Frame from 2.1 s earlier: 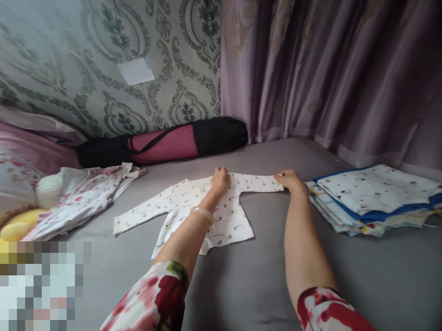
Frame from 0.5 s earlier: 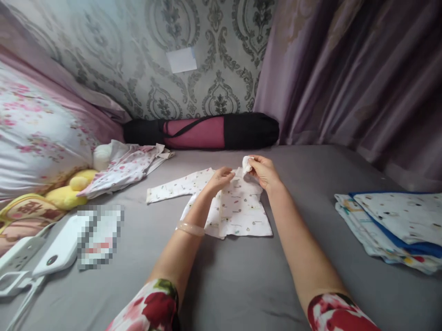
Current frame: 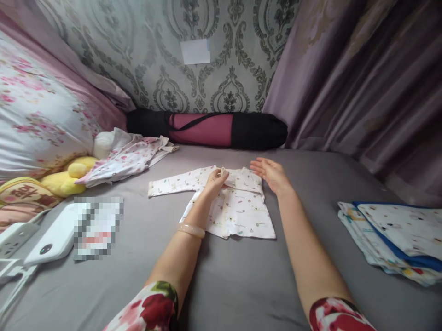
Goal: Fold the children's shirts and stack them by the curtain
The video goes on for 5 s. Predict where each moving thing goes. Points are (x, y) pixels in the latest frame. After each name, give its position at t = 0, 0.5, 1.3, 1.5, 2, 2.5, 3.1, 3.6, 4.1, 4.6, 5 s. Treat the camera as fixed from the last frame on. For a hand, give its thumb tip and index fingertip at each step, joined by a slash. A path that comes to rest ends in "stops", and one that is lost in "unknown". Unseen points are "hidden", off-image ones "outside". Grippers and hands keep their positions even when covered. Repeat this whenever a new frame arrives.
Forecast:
left hand: (228, 171)/(227, 171) (222, 179)/(227, 172) (217, 183)/(224, 175) (216, 185)/(223, 178) (218, 181)/(220, 176) (260, 178)/(254, 173) (236, 180)/(230, 172) (219, 188)/(215, 178) (182, 182)/(180, 174) (176, 181)/(172, 176) (164, 181)/(161, 177)
right hand: (260, 162)/(256, 161) (263, 170)/(258, 166) (243, 180)/(251, 172) stops

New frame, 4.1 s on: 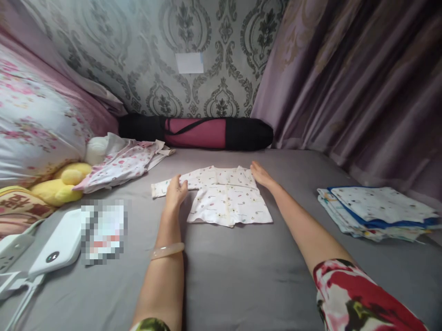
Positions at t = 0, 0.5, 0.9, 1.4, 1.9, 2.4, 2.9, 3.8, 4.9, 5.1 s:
left hand: (186, 182)/(182, 175) (179, 181)/(174, 177) (167, 182)/(163, 179) (155, 189)/(148, 190) (157, 188)/(154, 190) (159, 165)/(157, 169) (186, 156)/(189, 159) (203, 185)/(202, 180) (201, 188)/(198, 189) (208, 178)/(213, 177)
right hand: (250, 165)/(250, 161) (236, 176)/(238, 169) (234, 176)/(236, 169) (217, 180)/(220, 172) (209, 178)/(206, 173) (195, 187)/(198, 172) (211, 167)/(207, 173) (234, 173)/(231, 171) (232, 175)/(227, 170) (217, 180)/(217, 173)

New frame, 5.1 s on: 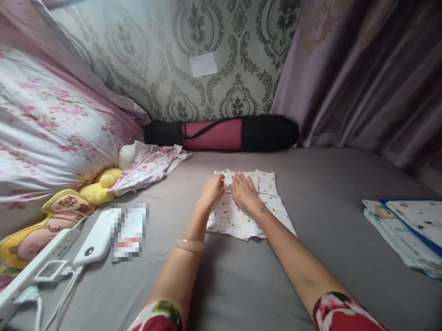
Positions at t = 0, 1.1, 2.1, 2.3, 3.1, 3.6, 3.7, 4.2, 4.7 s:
left hand: (222, 184)/(227, 183) (208, 195)/(206, 200) (224, 235)/(226, 229) (244, 243)/(239, 236) (253, 250)/(252, 252) (228, 221)/(220, 205) (228, 221)/(219, 206) (232, 190)/(231, 186) (235, 183)/(226, 175)
right hand: (231, 186)/(232, 178) (269, 187)/(267, 185) (269, 237)/(256, 229) (256, 235)/(245, 233) (249, 225)/(247, 235) (244, 234)/(239, 214) (244, 234)/(239, 215) (246, 194)/(243, 186) (240, 189)/(238, 180)

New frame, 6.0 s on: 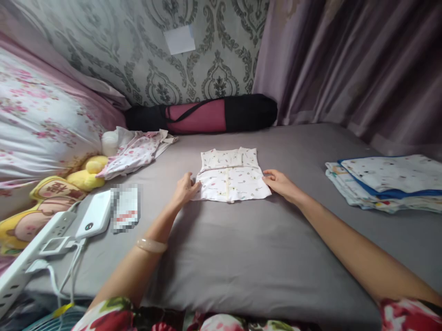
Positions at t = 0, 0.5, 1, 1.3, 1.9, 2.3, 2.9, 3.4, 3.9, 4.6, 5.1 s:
white patterned child's shirt: (230, 174) (231, 175) (230, 175) (229, 172) (229, 161) stops
left hand: (199, 183)/(194, 174) (199, 197)/(203, 190) (196, 195)/(209, 187) (201, 182)/(206, 181) (205, 156)/(209, 153) (205, 153)/(207, 155) (204, 152)/(201, 155) (216, 154)/(216, 151) (226, 160)/(223, 153) (226, 157)/(223, 151) (225, 157)/(219, 151)
right hand: (263, 178)/(261, 173) (272, 199)/(259, 190) (266, 191)/(250, 189) (259, 180)/(249, 178) (251, 154)/(244, 150) (251, 150)/(249, 150) (255, 149)/(258, 151) (238, 150)/(237, 145) (228, 161)/(225, 153) (231, 157)/(230, 150) (232, 157)/(232, 151)

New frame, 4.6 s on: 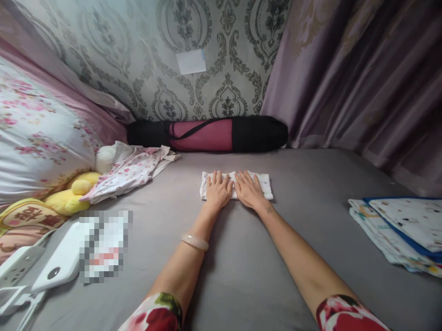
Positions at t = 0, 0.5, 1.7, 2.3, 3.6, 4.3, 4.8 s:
left hand: (232, 183)/(228, 175) (230, 183)/(223, 175) (215, 183)/(208, 176) (214, 183)/(209, 176) (203, 179)/(207, 176) (196, 177)/(200, 174) (196, 176)/(199, 173)
right hand: (236, 184)/(235, 175) (238, 184)/(237, 175) (252, 181)/(255, 174) (251, 182)/(255, 174) (226, 181)/(230, 173) (210, 180)/(214, 173) (202, 187)/(204, 174)

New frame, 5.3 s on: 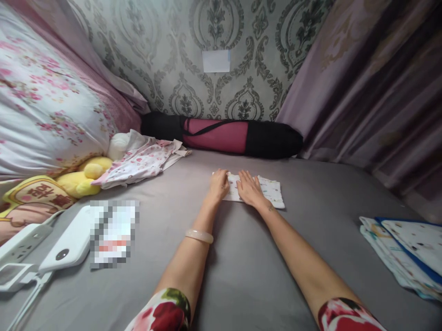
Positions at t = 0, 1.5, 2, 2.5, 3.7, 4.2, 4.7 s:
white patterned child's shirt: (248, 189) (246, 189) (248, 188) (259, 187) (249, 222) stops
right hand: (238, 182)/(239, 173) (268, 183)/(267, 179) (272, 184)/(270, 181) (295, 191)/(293, 186) (251, 234)/(251, 211) (248, 223)/(244, 205) (247, 223)/(243, 205)

